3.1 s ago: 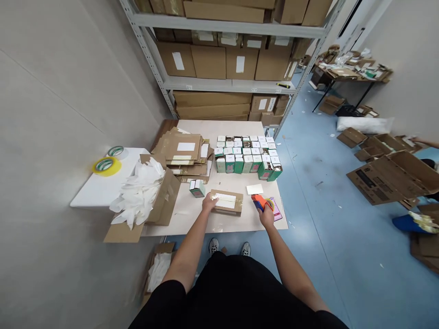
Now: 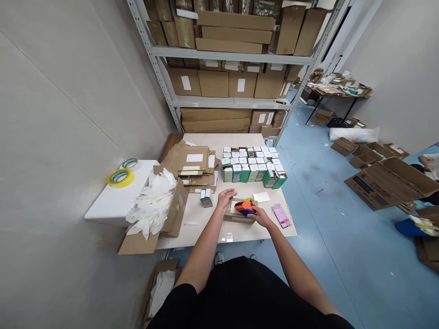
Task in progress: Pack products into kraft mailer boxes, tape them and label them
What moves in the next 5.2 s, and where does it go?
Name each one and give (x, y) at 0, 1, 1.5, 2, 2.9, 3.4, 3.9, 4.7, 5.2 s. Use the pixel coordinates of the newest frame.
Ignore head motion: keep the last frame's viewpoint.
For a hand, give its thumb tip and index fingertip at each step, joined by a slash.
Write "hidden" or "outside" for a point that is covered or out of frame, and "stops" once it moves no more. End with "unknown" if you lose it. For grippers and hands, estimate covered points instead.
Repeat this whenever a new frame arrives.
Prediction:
orange and blue tape dispenser: (246, 208) (245, 204) (239, 203) (240, 203) (243, 204) (271, 205) (277, 208) (268, 213) (273, 221)
left hand: (236, 192)/(234, 190) (224, 199)/(223, 200) (222, 204)/(221, 206) (227, 205)/(225, 208) (230, 218)/(236, 197) stops
right hand: (247, 215)/(249, 213) (248, 205)/(246, 201) (242, 202)/(241, 200) (242, 203)/(241, 201) (245, 204)/(244, 203) (273, 205)/(274, 207) (279, 206)/(281, 208) (269, 221)/(270, 213) unknown

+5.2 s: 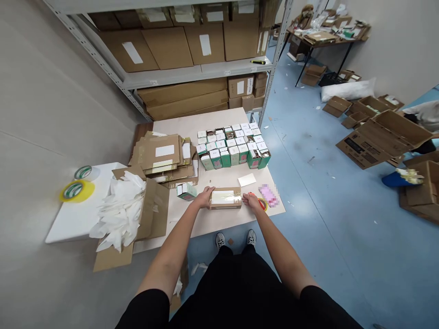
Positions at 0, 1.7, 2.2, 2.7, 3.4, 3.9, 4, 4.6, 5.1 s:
kraft mailer box: (226, 198) (219, 199) (222, 201) (223, 199) (224, 199) (225, 197) (225, 195) (234, 199) (215, 212)
left hand: (210, 210)/(216, 188) (213, 195)/(207, 191) unknown

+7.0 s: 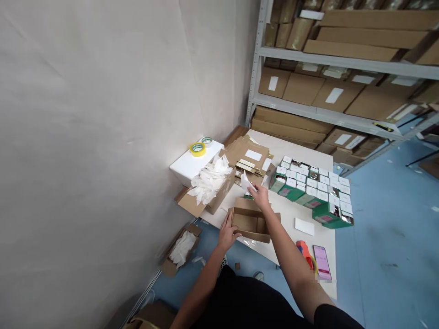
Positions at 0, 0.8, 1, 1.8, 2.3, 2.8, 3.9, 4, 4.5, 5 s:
kraft mailer box: (250, 220) (279, 225) (279, 222) (277, 222) (277, 222) (279, 224) (246, 229) (237, 229) (220, 228) (223, 227)
green and white product box: (250, 194) (250, 194) (250, 194) (244, 190) (265, 197) (276, 225) (241, 224) stops
white packing paper piece: (246, 182) (278, 224) (271, 218) (269, 219) (269, 219) hidden hidden hidden hidden hidden
left hand: (239, 235)/(238, 232) (265, 233)/(266, 227) (258, 219)/(261, 213) (245, 188)/(240, 180) (256, 189)/(254, 182) (269, 217)/(266, 207) (237, 244)/(237, 244) (230, 244)/(230, 245) (213, 243)/(215, 243) (216, 241)/(218, 242)
right hand: (250, 187)/(248, 187) (291, 223)/(289, 219) (276, 208)/(272, 207) (246, 192)/(246, 191) (277, 203)/(277, 200) (299, 229)/(300, 224) (248, 212)/(247, 205) (235, 209)/(234, 201) (204, 203)/(201, 192) (199, 192)/(199, 191)

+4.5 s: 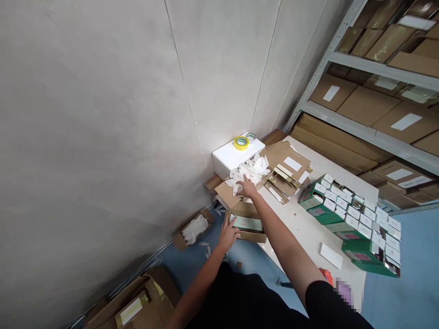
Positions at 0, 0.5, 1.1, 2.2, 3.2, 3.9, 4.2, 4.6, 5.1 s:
kraft mailer box: (247, 223) (250, 223) (279, 229) (303, 233) (303, 231) (301, 232) stops
orange and blue tape dispenser: (327, 276) (327, 276) (327, 276) (327, 276) (327, 276) (327, 276) (327, 276) (326, 279) (331, 251)
white packing paper piece: hidden (239, 180) (284, 211) (302, 229) (302, 229) hidden hidden hidden hidden
left hand: (238, 235)/(239, 236) (240, 234)/(242, 235) (265, 238)/(266, 238) (283, 221)/(281, 212) (288, 225)/(290, 220) (290, 231)/(296, 227) (291, 238)/(295, 228) (285, 236)/(290, 224) (289, 243)/(293, 227)
right hand: (237, 195)/(236, 183) (237, 183)/(236, 182) (287, 213)/(284, 210) (327, 255)/(334, 253) (310, 248)/(313, 248) (308, 246)/(318, 251) (316, 254)/(325, 254) (315, 276)/(320, 275) (327, 255)/(325, 255)

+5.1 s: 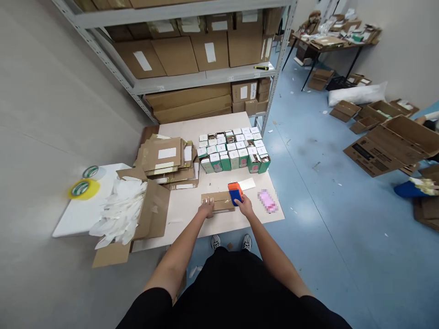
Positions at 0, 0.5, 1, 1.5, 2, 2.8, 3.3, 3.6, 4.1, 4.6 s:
orange and blue tape dispenser: (235, 193) (222, 201) (219, 201) (218, 200) (217, 201) (209, 202) (209, 202) (208, 203) (234, 199) (246, 199)
left hand: (215, 216)/(214, 200) (212, 206)/(214, 197) (220, 192)/(219, 192) (210, 191)/(210, 192) (195, 198)/(197, 198) (199, 207)/(201, 207) (201, 205)/(203, 208) (205, 203)/(205, 205) stops
right hand: (235, 199)/(236, 198) (222, 207)/(225, 203) (221, 209)/(222, 203) (220, 201)/(223, 200) (219, 203)/(223, 200) (209, 201)/(219, 201) (210, 201)/(219, 200) (208, 202)/(218, 200) (232, 198)/(242, 197) (246, 199)/(254, 198)

